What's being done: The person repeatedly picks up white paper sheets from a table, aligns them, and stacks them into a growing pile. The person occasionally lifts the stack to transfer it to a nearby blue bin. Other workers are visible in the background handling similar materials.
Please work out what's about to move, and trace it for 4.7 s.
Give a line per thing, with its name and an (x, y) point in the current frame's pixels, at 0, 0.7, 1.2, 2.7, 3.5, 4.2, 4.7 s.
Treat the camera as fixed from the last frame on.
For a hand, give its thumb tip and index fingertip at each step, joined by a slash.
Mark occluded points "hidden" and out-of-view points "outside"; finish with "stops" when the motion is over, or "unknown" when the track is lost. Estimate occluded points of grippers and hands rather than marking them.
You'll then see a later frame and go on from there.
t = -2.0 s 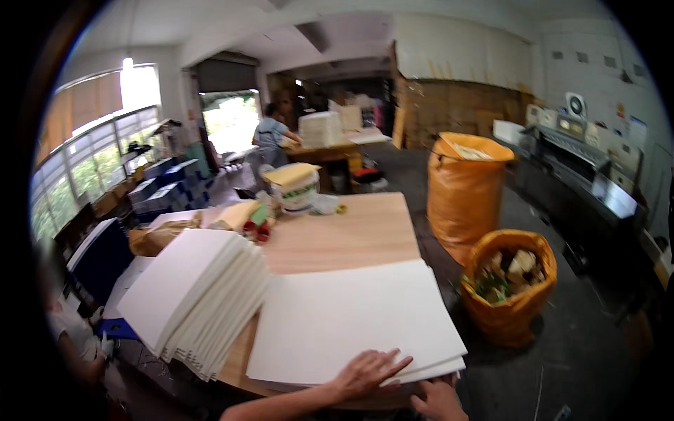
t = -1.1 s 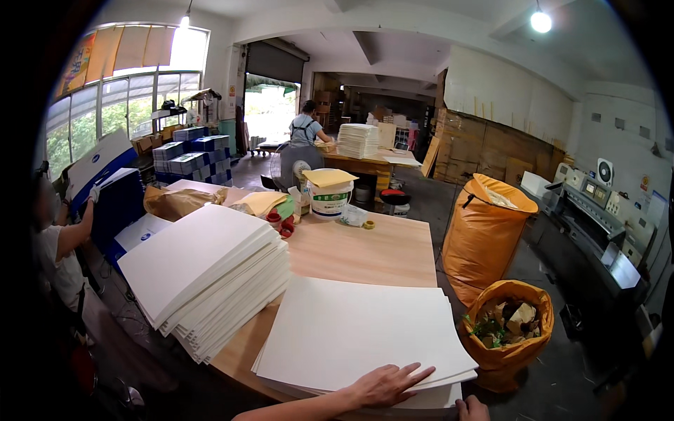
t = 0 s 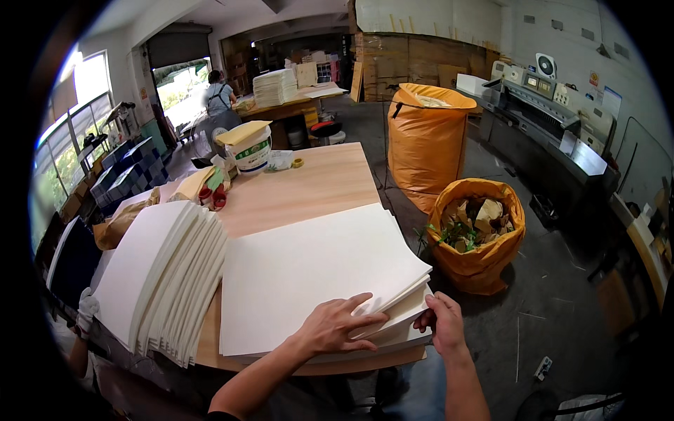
bundle of white paper sheets: (314, 274) (317, 271) (318, 270) (318, 271) (320, 269) (323, 274) (317, 294)
left hand: (376, 343)/(385, 318) (359, 324)/(380, 314) (367, 336)/(377, 317) (368, 338)/(379, 318) (365, 337)/(381, 320) (297, 349)/(305, 318) (257, 387)/(250, 378)
right hand: (429, 296)/(428, 310) (419, 300)/(420, 314) (426, 295)/(427, 313) (431, 297)/(430, 315) (379, 345)/(388, 330) (371, 357)/(387, 343) (382, 354)/(391, 334)

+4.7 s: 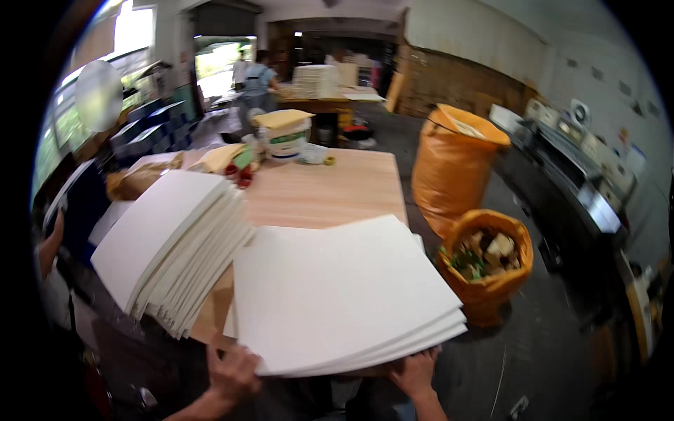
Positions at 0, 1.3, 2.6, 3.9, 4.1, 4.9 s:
bundle of white paper sheets: (339, 293) (306, 254) (159, 215) stops
left hand: (257, 371)/(252, 362) (258, 374)/(248, 344) (128, 262)/(133, 260) (237, 328)/(237, 319) (235, 329)/(234, 320) (237, 323)/(236, 319)
right hand: (384, 363)/(397, 345) (387, 335)/(392, 325) (245, 349)/(247, 356) (431, 347)/(430, 339) (430, 349)/(427, 343) (415, 408)/(419, 409)

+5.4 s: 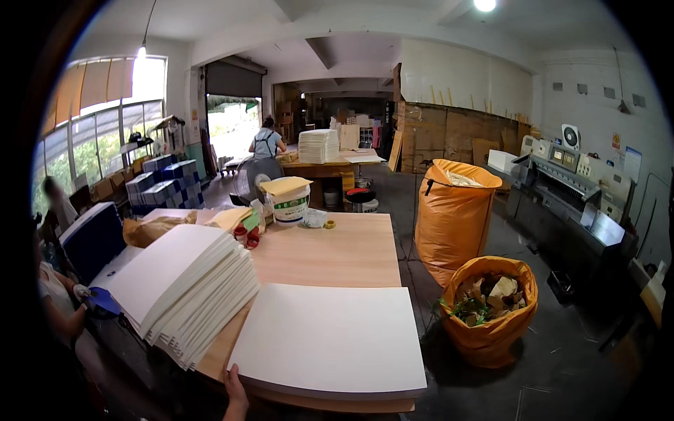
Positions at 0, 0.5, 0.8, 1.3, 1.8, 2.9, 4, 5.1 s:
left hand: (233, 366)/(232, 357) (234, 368)/(234, 360) (221, 361)/(223, 355) (212, 349)/(218, 344) (223, 355)/(229, 349) (268, 387)/(256, 362) (249, 381)/(239, 364) (228, 368)/(233, 361)
right hand: outside outside outside outside outside (450, 359)/(439, 352) (426, 373)/(417, 369) (437, 376)/(426, 371)

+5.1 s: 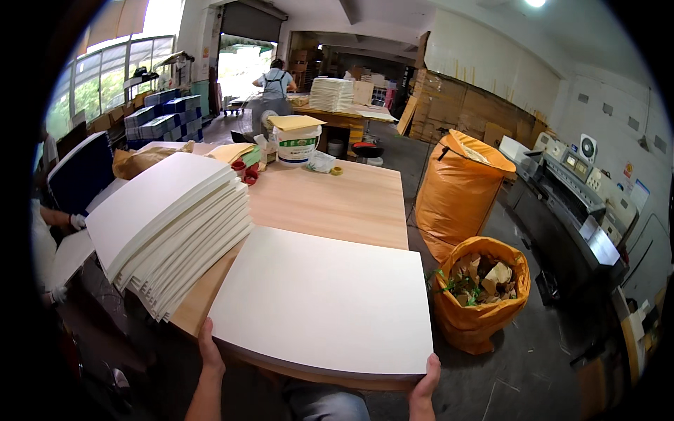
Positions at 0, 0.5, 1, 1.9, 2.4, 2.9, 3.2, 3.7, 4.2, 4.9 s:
left hand: (206, 320)/(212, 312) (201, 317)/(205, 303) (365, 355)/(376, 343) (366, 349)/(372, 340) (369, 371)/(382, 339) (368, 351)/(380, 328) (371, 368)/(382, 339) (369, 359)/(381, 342) (369, 352)/(381, 338) (369, 366)/(380, 342)
right hand: (435, 355)/(421, 347) (435, 356)/(423, 350) (439, 354)/(426, 353) (426, 342)/(435, 358) (438, 325)/(434, 344) (431, 323)/(430, 344) (439, 324)/(436, 344) (438, 324)/(436, 344) (435, 324)/(429, 345) (383, 373)/(396, 359)

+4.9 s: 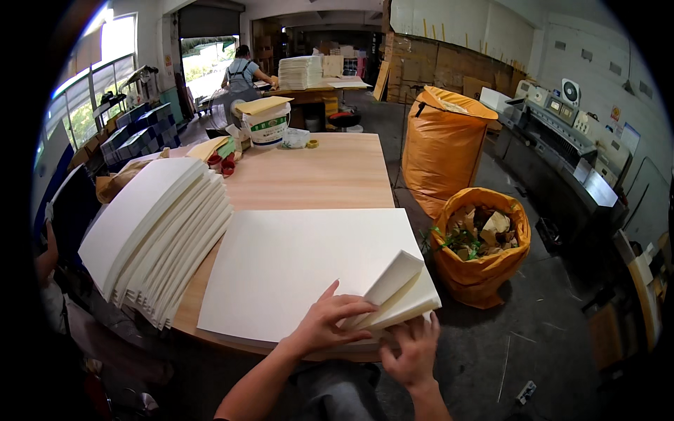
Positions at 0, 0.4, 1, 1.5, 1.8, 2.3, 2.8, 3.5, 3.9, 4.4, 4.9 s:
left hand: (368, 336)/(375, 310) (375, 339)/(387, 312) (375, 330)/(385, 300) (374, 323)/(390, 299) (366, 318)/(390, 310) (375, 341)/(383, 313) (370, 336)/(381, 311) (374, 335)/(379, 313) (371, 333)/(384, 307) (368, 324)/(378, 310) (368, 324)/(381, 306)
right hand: (385, 342)/(396, 326) (379, 354)/(385, 335) (392, 343)/(399, 329) (433, 321)/(443, 332) (431, 293)/(435, 315) (428, 288)/(431, 308) (433, 288)/(432, 310) stops

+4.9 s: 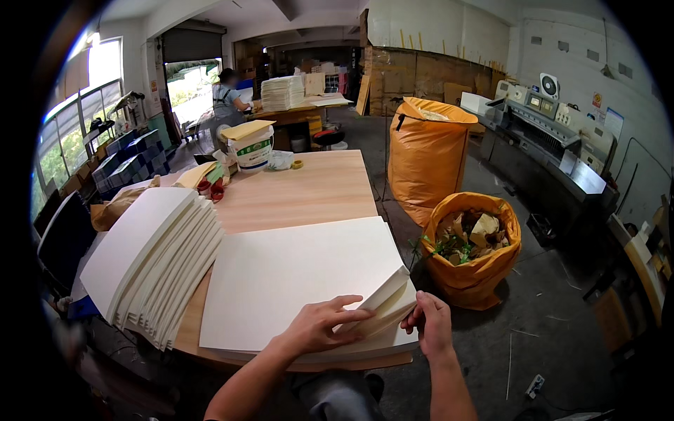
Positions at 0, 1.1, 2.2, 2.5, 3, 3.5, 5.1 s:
bundle of white paper sheets: (301, 282) (307, 281) (294, 277) (290, 273) (297, 276) (304, 278) (307, 276)
left hand: (359, 333)/(369, 315) (367, 353)/(386, 328) (374, 326)/(393, 302) (364, 323)/(390, 316) (360, 325)/(381, 316) (366, 341)/(376, 319) (363, 342)/(372, 318)
right hand: (420, 294)/(419, 314) (372, 361)/(380, 347) (431, 332)/(441, 334) (421, 313)/(430, 318) (418, 297)/(423, 315) (417, 295)/(420, 313) (436, 291)/(417, 316)

